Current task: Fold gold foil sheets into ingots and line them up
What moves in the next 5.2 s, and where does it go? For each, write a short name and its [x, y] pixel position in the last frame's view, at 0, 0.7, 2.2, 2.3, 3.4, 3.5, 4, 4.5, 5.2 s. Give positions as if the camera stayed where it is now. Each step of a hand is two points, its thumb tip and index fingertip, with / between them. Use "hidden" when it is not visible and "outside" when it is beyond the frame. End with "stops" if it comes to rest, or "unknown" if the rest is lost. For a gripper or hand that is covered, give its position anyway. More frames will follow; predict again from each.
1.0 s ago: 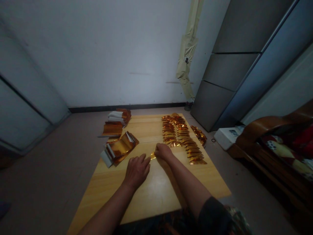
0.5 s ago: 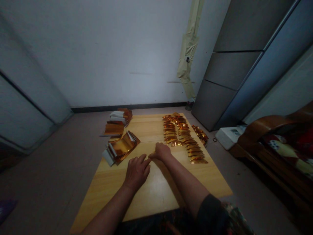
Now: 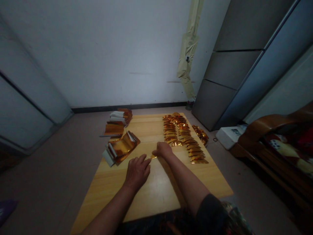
left hand: [148, 165]/[150, 160] [152, 157]/[154, 153] [152, 154]/[153, 153] [153, 154]/[153, 153] [152, 154]/[153, 153] [151, 154]/[153, 152] stops
right hand: [154, 154]/[157, 149] [160, 151]/[158, 151] [160, 155]/[160, 155] [159, 155]/[160, 155] [160, 153]/[159, 155] [160, 153]/[159, 155] stops

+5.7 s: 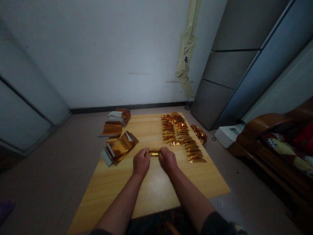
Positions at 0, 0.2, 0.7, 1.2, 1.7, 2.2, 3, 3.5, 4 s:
folded gold foil ingot: [154, 153] [154, 153] [154, 152] [155, 151] [155, 151] [155, 152] [155, 152] [155, 152] [163, 140]
left hand: [147, 153]/[150, 148] [147, 153]/[150, 149] [147, 153]/[149, 147] [148, 152]/[150, 149] [152, 152]/[152, 153] [151, 152]/[152, 154] [152, 152]/[151, 146] stops
right hand: [162, 153]/[159, 154] [160, 154]/[159, 154] [161, 152]/[158, 150] [162, 152]/[160, 151] [158, 153]/[157, 149] [158, 155]/[156, 150] [160, 151]/[159, 152] [161, 149]/[162, 150] [171, 141]/[170, 142]

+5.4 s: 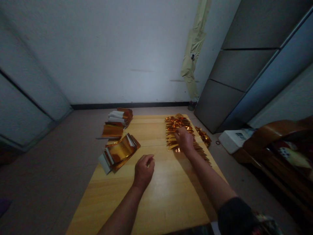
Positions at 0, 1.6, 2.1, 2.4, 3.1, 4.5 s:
gold foil sheet with white back: hidden [128, 143] [146, 146] [155, 163] [156, 167] [152, 161]
left hand: [153, 160]/[155, 157] [129, 142]/[131, 149] [138, 145]/[138, 148] unknown
right hand: [176, 133]/[175, 133] [166, 160]/[165, 163] [166, 157]/[164, 159] [162, 154]/[162, 143] [167, 168]/[163, 166] [160, 153]/[160, 155]

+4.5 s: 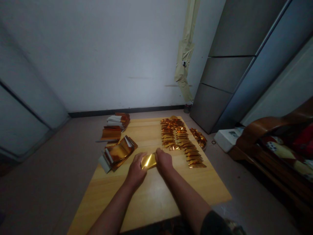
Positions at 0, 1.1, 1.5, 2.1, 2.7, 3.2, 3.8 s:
right hand: [156, 153]/[157, 155] [157, 153]/[157, 153] [157, 152]/[157, 152] [156, 151]/[158, 151] [156, 159]/[158, 155] [154, 162]/[157, 152] [164, 160]/[161, 153]

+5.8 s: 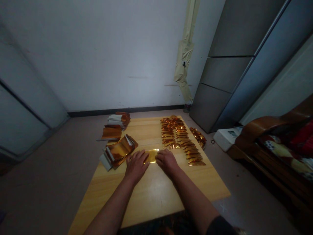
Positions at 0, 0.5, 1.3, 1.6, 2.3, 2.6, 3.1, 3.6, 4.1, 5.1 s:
left hand: [148, 161]/[149, 154] [148, 162]/[149, 154] [144, 158]/[146, 158] [145, 154]/[144, 158] [145, 153]/[143, 158] [145, 154]/[142, 157] [146, 154]/[146, 156] [146, 157]/[146, 156] stops
right hand: [156, 160]/[155, 161] [155, 159]/[155, 159] [158, 155]/[157, 159] [157, 152]/[156, 154] [157, 152]/[158, 152] [157, 152]/[158, 152] [157, 154]/[156, 155] [151, 157]/[156, 152] [160, 156]/[157, 154] [159, 158]/[157, 157]

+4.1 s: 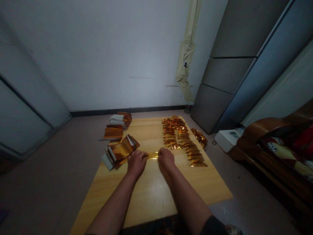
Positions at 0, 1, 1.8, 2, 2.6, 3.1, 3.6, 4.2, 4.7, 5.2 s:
right hand: [162, 157]/[158, 155] [160, 158]/[159, 157] [163, 157]/[159, 157] [163, 159]/[159, 159] [159, 159]/[159, 160] [161, 161]/[160, 163] [162, 158]/[162, 162] [162, 157]/[163, 160] [164, 157]/[163, 157] [159, 158]/[159, 158]

